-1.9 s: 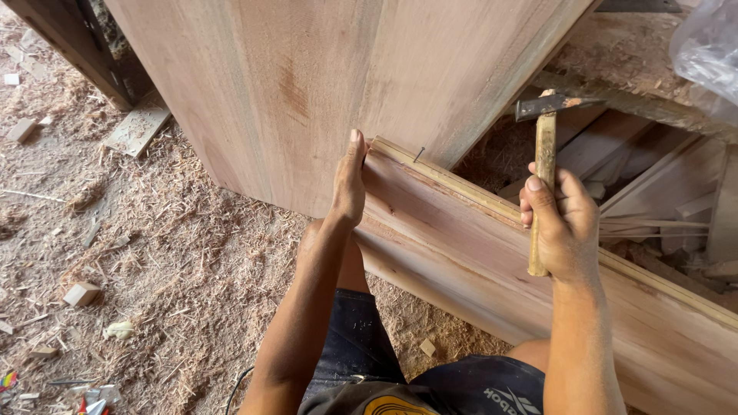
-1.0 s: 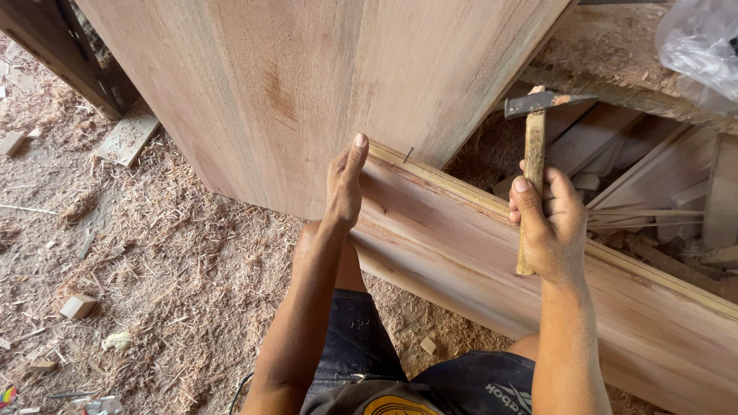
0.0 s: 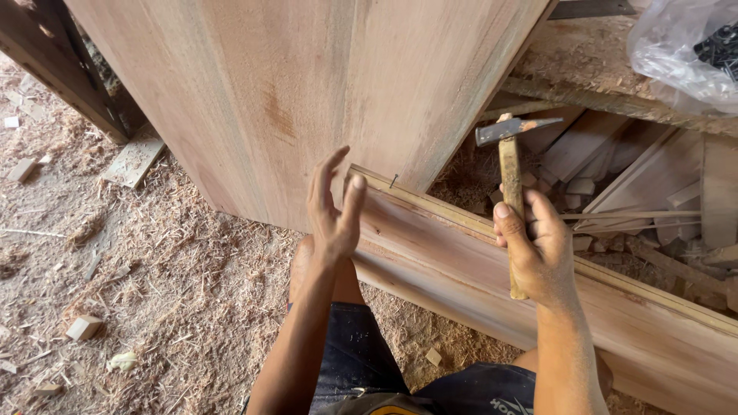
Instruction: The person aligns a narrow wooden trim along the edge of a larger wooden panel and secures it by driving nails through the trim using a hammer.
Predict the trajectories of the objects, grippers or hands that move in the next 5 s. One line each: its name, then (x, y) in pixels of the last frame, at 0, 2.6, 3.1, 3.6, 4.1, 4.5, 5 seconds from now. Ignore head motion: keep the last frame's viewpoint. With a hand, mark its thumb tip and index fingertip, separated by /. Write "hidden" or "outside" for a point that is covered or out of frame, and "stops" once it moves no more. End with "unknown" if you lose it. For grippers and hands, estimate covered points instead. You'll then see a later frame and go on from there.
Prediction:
wooden-handled hammer: (511, 184) outside outside outside hidden hidden hidden
clear plastic bag of nails: (692, 52) (692, 52) (692, 52) outside outside (366, 333) hidden
left hand: (356, 179)/(352, 156) (588, 307)/(542, 275) (707, 377)/(583, 304) outside unknown
right hand: (501, 208)/(497, 204) outside outside outside outside (362, 308)/(338, 299) unknown

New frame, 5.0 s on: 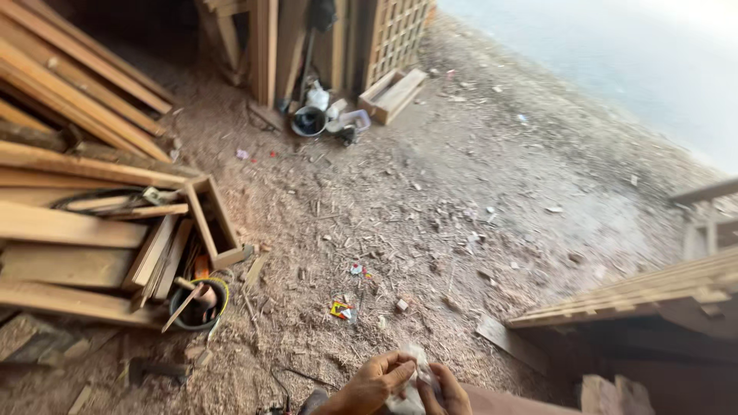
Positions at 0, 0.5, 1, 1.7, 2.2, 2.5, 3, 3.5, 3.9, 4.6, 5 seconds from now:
clear plastic bag of nails: (409, 380) (372, 236) (354, 130) (322, 93) (315, 62) (313, 53) (313, 40) stops
left hand: (411, 365)/(419, 367) (365, 230)/(371, 231) (346, 134)/(349, 133) (320, 84)/(319, 88) (315, 63)/(313, 68) (326, 51)/(325, 60) outside outside outside outside outside
right hand: (422, 382)/(424, 368) (391, 238)/(384, 230) (391, 143)/(389, 142) (375, 77)/(378, 79) (402, 41)/(404, 47) (401, 42)/(403, 48) (374, 13)/(377, 20) outside outside stops

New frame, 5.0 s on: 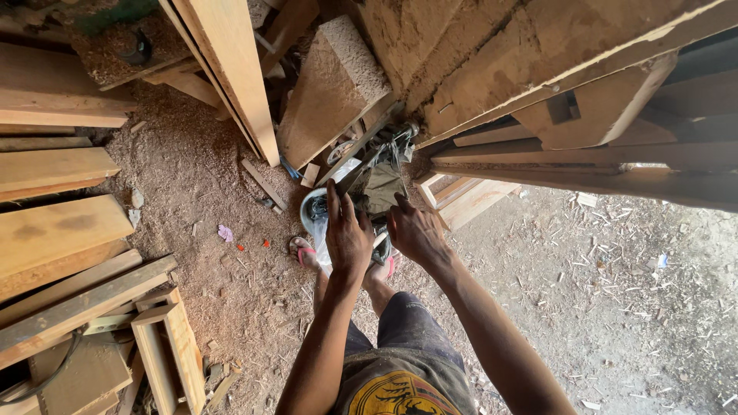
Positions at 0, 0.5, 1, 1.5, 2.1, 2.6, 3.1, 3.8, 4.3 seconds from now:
left hand: (360, 210)/(338, 182) (350, 203)/(340, 181) (342, 191)/(334, 167) (353, 197)/(345, 172) (361, 207)/(350, 178) (371, 204)/(356, 177) (375, 203)/(362, 172) (367, 200)/(353, 164) (375, 206)/(364, 173)
right hand: (388, 216)/(397, 218) (402, 175)/(410, 165) (423, 185)/(412, 174) (415, 190)/(389, 191) (403, 220)/(400, 207) (403, 226)/(402, 215) (391, 223)/(392, 211) (405, 213)/(392, 197) (404, 219)/(403, 203)

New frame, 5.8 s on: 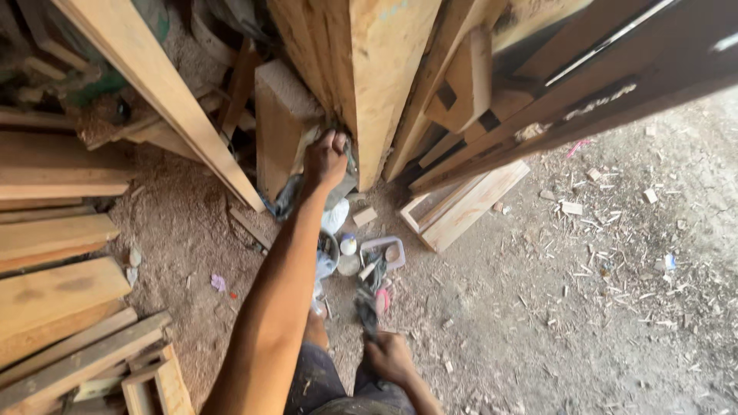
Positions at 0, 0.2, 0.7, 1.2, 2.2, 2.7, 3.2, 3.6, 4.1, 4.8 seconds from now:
small black plastic bag of nails: (367, 314) (424, 327) outside outside outside outside outside outside outside outside
left hand: (338, 132)/(335, 135) (356, 157)/(346, 147) outside/(385, 407) outside outside outside outside outside outside outside
right hand: (370, 332)/(378, 314) (416, 339)/(414, 349) outside outside outside outside outside outside outside outside

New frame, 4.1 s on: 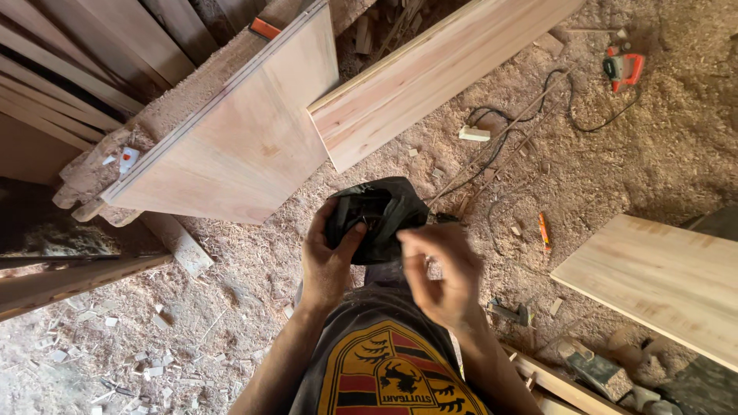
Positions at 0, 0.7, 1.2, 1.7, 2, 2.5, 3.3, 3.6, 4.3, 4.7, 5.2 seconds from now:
small black plastic bag of nails: (376, 219) (372, 242) (362, 250) (378, 237) (390, 227) (440, 156) outside outside outside outside outside
left hand: (360, 229)/(342, 200) (362, 282)/(337, 229) (363, 292)/(320, 228) (364, 272)/(338, 218) (383, 248)/(353, 207) (440, 170)/(408, 140) outside outside outside outside outside
right hand: (408, 238)/(416, 217) (372, 260)/(377, 252) (387, 267)/(383, 257) (395, 275)/(391, 265) (406, 266)/(402, 258) (474, 178)/(466, 170) outside outside outside outside outside

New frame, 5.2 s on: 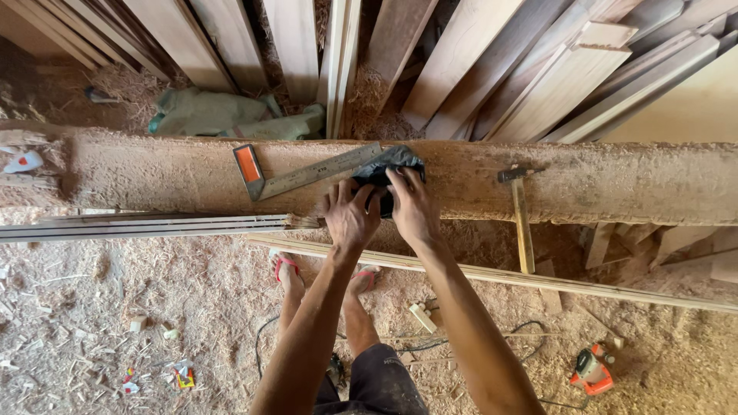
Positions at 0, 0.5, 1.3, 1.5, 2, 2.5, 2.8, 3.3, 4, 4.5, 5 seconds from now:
small black plastic bag of nails: (387, 175) (390, 177) (389, 175) (387, 175) (396, 189) stops
small metal nail: hidden hidden hidden hidden hidden hidden (351, 265) (301, 261) (236, 254) (239, 269) (248, 273)
left hand: (375, 194)/(370, 186) (374, 199)/(375, 189) (372, 198)/(372, 189) (368, 197)/(369, 189) (320, 254)/(326, 249) (323, 259)/(325, 247) (324, 261)/(323, 252) (261, 249)/(250, 240) (270, 262)/(249, 244) (263, 277)/(248, 264) (262, 285)/(249, 270)
right hand: (394, 190)/(391, 175) (389, 205)/(393, 194) (389, 193)/(391, 189) (391, 194)/(391, 189) (367, 260)/(363, 259) (361, 258)/(359, 259) (353, 265)/(353, 265) (266, 261)/(267, 258) (235, 255)/(236, 251) (239, 271)/(238, 266) (253, 272)/(244, 273)

